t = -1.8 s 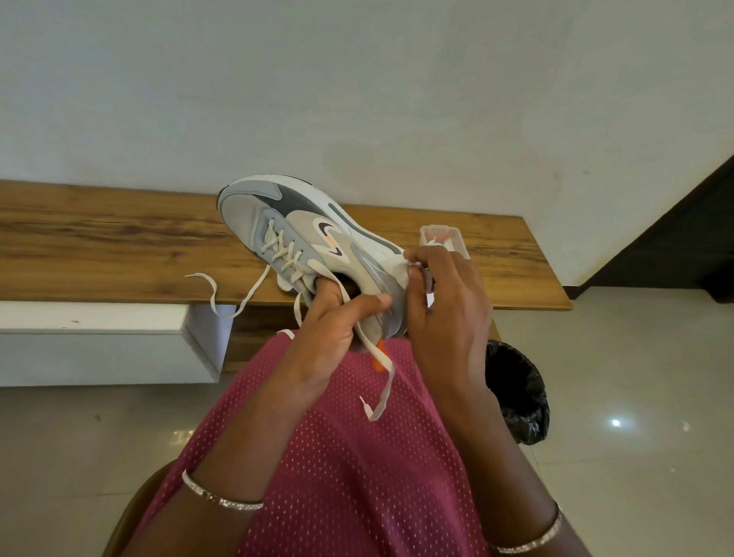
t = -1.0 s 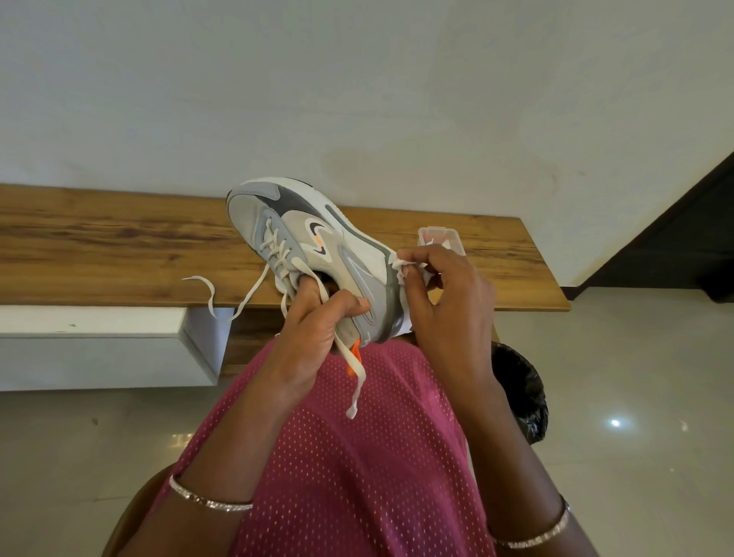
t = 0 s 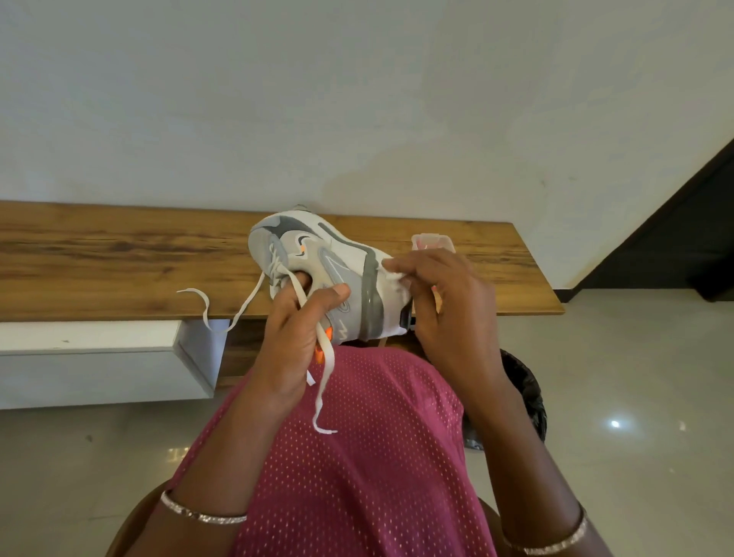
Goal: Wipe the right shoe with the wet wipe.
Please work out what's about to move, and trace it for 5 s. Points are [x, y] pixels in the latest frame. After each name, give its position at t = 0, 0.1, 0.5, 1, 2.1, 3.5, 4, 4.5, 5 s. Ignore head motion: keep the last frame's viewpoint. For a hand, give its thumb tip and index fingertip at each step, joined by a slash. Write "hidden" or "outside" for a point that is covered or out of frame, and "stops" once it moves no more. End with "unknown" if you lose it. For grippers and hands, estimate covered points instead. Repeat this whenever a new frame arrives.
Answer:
grey and white sneaker: [329, 270] [330, 269] [337, 282] [335, 290] [327, 287] [327, 289] [340, 289] [351, 294] [348, 287]
white wet wipe: [396, 276] [398, 293] [408, 293] [407, 304] [337, 289] [349, 332] [378, 302] [392, 307] [382, 323]
left hand: [349, 289]/[342, 265] [350, 291]/[345, 267] [357, 319]/[360, 299] [338, 328]/[353, 285] [307, 248]/[379, 279] [313, 258]/[357, 332] [371, 290]/[392, 302] [384, 283]/[391, 296] [376, 301]/[381, 287]
right hand: [422, 280]/[397, 263] [425, 304]/[405, 283] [434, 302]/[415, 283] [428, 322]/[418, 300] [349, 296]/[342, 284] [372, 327]/[351, 323] [389, 302]/[383, 293] [404, 313]/[402, 303] [393, 337]/[393, 324]

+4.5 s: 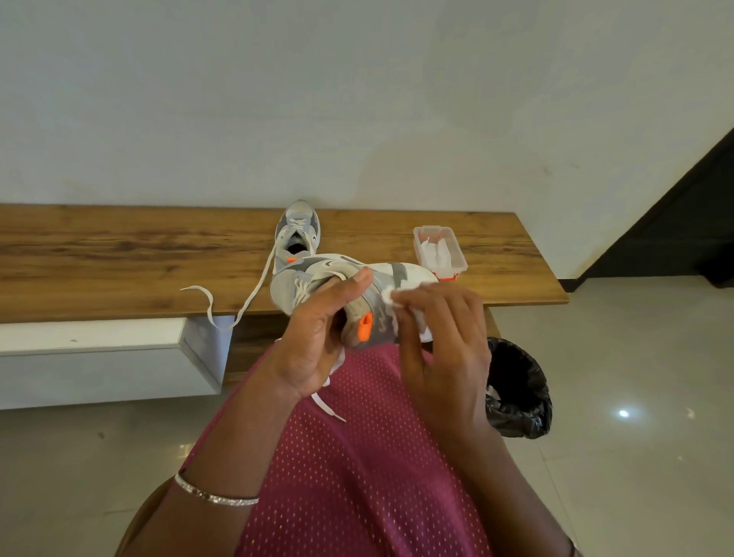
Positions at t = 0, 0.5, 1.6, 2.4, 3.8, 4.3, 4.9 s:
grey and white sneaker: [350, 285] [347, 279] [350, 286] [346, 279] [354, 265] [353, 262] [347, 269]
white wet wipe: [391, 297] [382, 313] [397, 257] [381, 240] [355, 301] [363, 280] [394, 236]
left hand: [382, 273]/[389, 286] [374, 292]/[380, 278] [353, 282]/[341, 292] [319, 230]/[347, 235] [323, 226]/[347, 246] [326, 231]/[346, 247] [315, 229]/[338, 228]
right hand: [403, 303]/[401, 294] [393, 328]/[392, 314] [420, 256]/[410, 244] [394, 264]/[393, 235] [367, 305]/[362, 293] [374, 295]/[371, 285] [406, 256]/[403, 234]

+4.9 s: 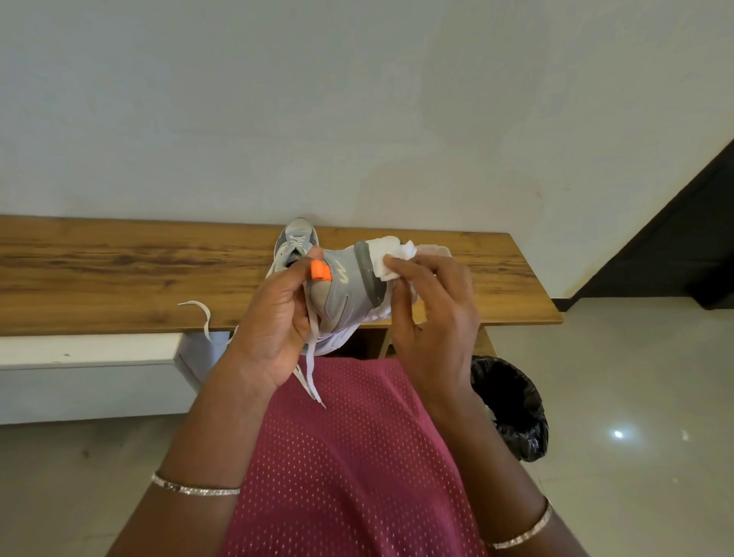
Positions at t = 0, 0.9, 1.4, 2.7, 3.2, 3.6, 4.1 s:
grey and white sneaker: [350, 289] [344, 288] [348, 284] [367, 280] [376, 255] [359, 240] [355, 242]
white wet wipe: [396, 258] [379, 305] [355, 313] [385, 331] [433, 328] [421, 314] [409, 306]
left hand: [319, 251]/[341, 250] [314, 251]/[331, 251] [317, 253]/[335, 260] [349, 263]/[354, 271] [378, 275]/[361, 279] [366, 269]/[365, 267] [376, 264]/[375, 256]
right hand: [407, 278]/[405, 257] [381, 323]/[379, 313] [360, 325]/[359, 315] [399, 344]/[391, 333] [439, 323]/[441, 313] [425, 309]/[427, 301] [413, 301]/[414, 294]

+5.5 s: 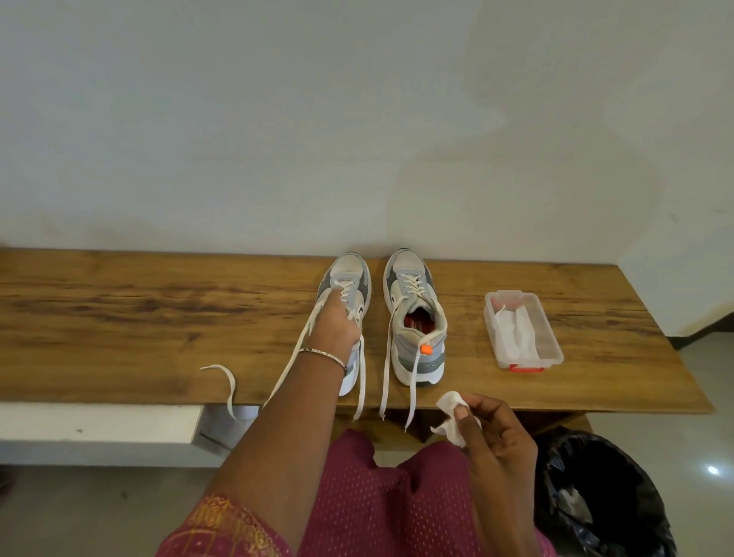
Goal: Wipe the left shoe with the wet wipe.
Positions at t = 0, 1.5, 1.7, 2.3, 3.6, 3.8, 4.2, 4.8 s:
grey and white sneaker: [344, 304] [434, 473] [451, 495] [463, 471] [439, 409] [447, 420] [441, 403] [470, 420]
white wet wipe: [453, 418] outside [463, 519] [496, 488] outside outside outside outside
left hand: [343, 287]/[348, 303] [332, 548]/[449, 541] outside/[457, 533] [390, 543]/[472, 505] [360, 474]/[437, 449] [375, 479]/[465, 466] [366, 469]/[444, 447] [389, 486]/[470, 472]
right hand: [458, 410]/[459, 401] outside outside/[504, 508] [521, 513]/[522, 497] outside outside outside outside

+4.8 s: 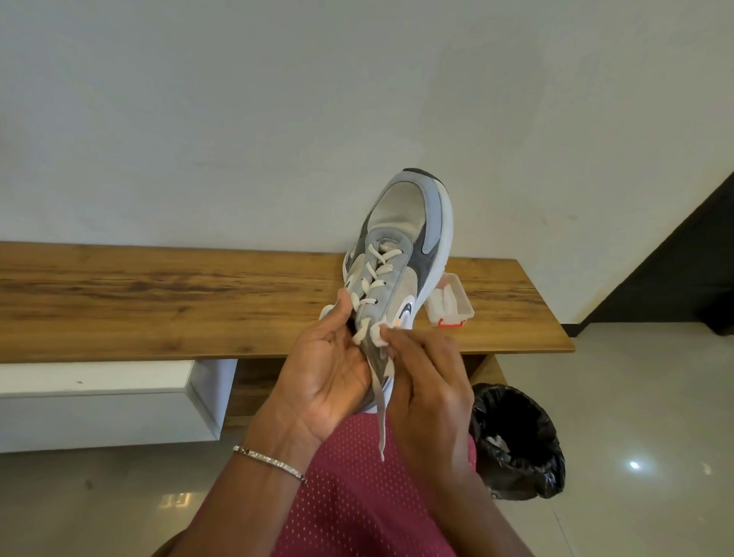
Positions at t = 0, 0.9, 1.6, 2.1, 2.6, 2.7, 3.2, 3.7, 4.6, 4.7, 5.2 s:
grey and white sneaker: [390, 270] [405, 288] [399, 291] [403, 294] [403, 294] [404, 290] [407, 290] [409, 289] [398, 291] [397, 295] [388, 305]
white wet wipe: [380, 334] [413, 274] [400, 296] [425, 275] [446, 274] [450, 274] [463, 260] [450, 265] [425, 298] [424, 300] [448, 267]
left hand: [350, 296]/[392, 302] [362, 299]/[404, 300] [357, 298]/[401, 305] [362, 302]/[401, 305] [365, 304]/[400, 307] [364, 302]/[401, 308] [363, 304]/[398, 307] [365, 302]/[399, 306] [371, 307]/[391, 307] [375, 309]/[391, 308] [389, 326]/[398, 315]
right hand: [406, 334]/[396, 324] [444, 281]/[435, 269] [418, 307]/[410, 298] [446, 287]/[441, 270] [453, 280]/[454, 260] [455, 282]/[453, 262] [461, 271]/[473, 253] [464, 275]/[466, 258] [440, 300]/[434, 289] [441, 300]/[436, 289] [451, 277]/[454, 267]

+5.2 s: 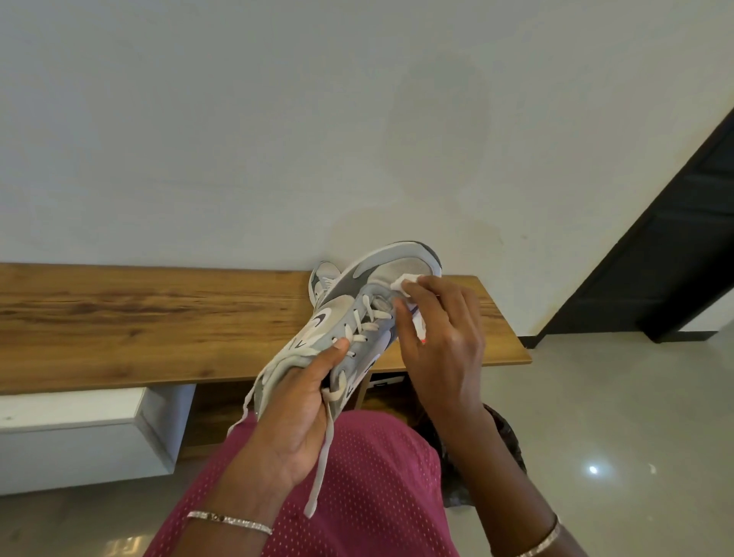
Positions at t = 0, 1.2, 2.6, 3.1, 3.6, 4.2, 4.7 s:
grey and white sneaker: [350, 324] [345, 323] [337, 320] [335, 318] [334, 321] [316, 324] [320, 331]
white wet wipe: [407, 286] [395, 282] [402, 266] [406, 266] [431, 270] [403, 274] [377, 282]
left hand: [351, 345]/[360, 333] [358, 345]/[366, 334] [348, 342]/[355, 331] [345, 340]/[351, 327] [333, 339]/[339, 326] [320, 338]/[321, 323] [334, 341]/[335, 331]
right hand: [410, 296]/[413, 285] [415, 282]/[413, 274] [421, 269]/[417, 260] [421, 271]/[419, 263] [434, 276]/[429, 243] [401, 288]/[408, 278] [388, 294]/[382, 275]

